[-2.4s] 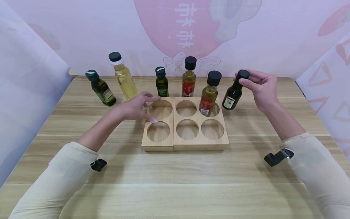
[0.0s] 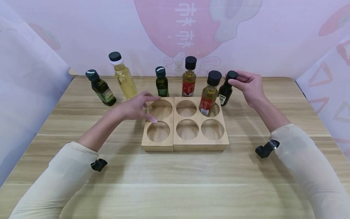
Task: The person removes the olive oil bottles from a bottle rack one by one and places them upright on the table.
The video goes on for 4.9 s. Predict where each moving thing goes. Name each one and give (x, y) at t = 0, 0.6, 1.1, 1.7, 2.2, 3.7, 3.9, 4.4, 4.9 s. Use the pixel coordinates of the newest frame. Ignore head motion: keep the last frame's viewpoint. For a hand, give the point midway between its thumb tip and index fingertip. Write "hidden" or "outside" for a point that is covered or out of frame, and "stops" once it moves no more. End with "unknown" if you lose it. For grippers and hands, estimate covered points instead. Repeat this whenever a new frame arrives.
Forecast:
red-labeled olive oil bottle: (209, 97) (209, 97) (209, 97) (209, 97) (209, 97) (209, 96) (209, 96) (213, 95) (218, 91)
right hand: (222, 76) (224, 76) (231, 75) (237, 75) (227, 78) (206, 78) (207, 78) (212, 73) (220, 65)

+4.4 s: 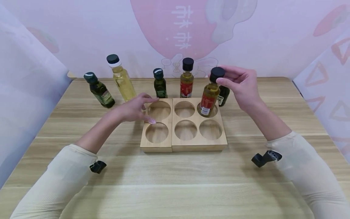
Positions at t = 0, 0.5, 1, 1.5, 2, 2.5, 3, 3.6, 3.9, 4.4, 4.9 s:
red-labeled olive oil bottle: (211, 96) (216, 92) (222, 88) (229, 86) (237, 85) (243, 86) (246, 85) stops
right hand: (209, 74) (217, 66) (225, 60) (235, 58) (244, 57) (250, 59) (252, 60) (253, 61) (253, 62) (254, 64) (252, 66)

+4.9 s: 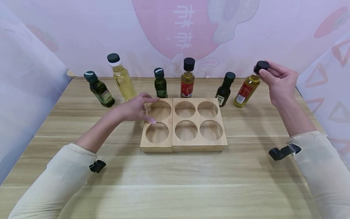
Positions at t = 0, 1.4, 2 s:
right hand: (253, 66) (252, 66) (261, 74)

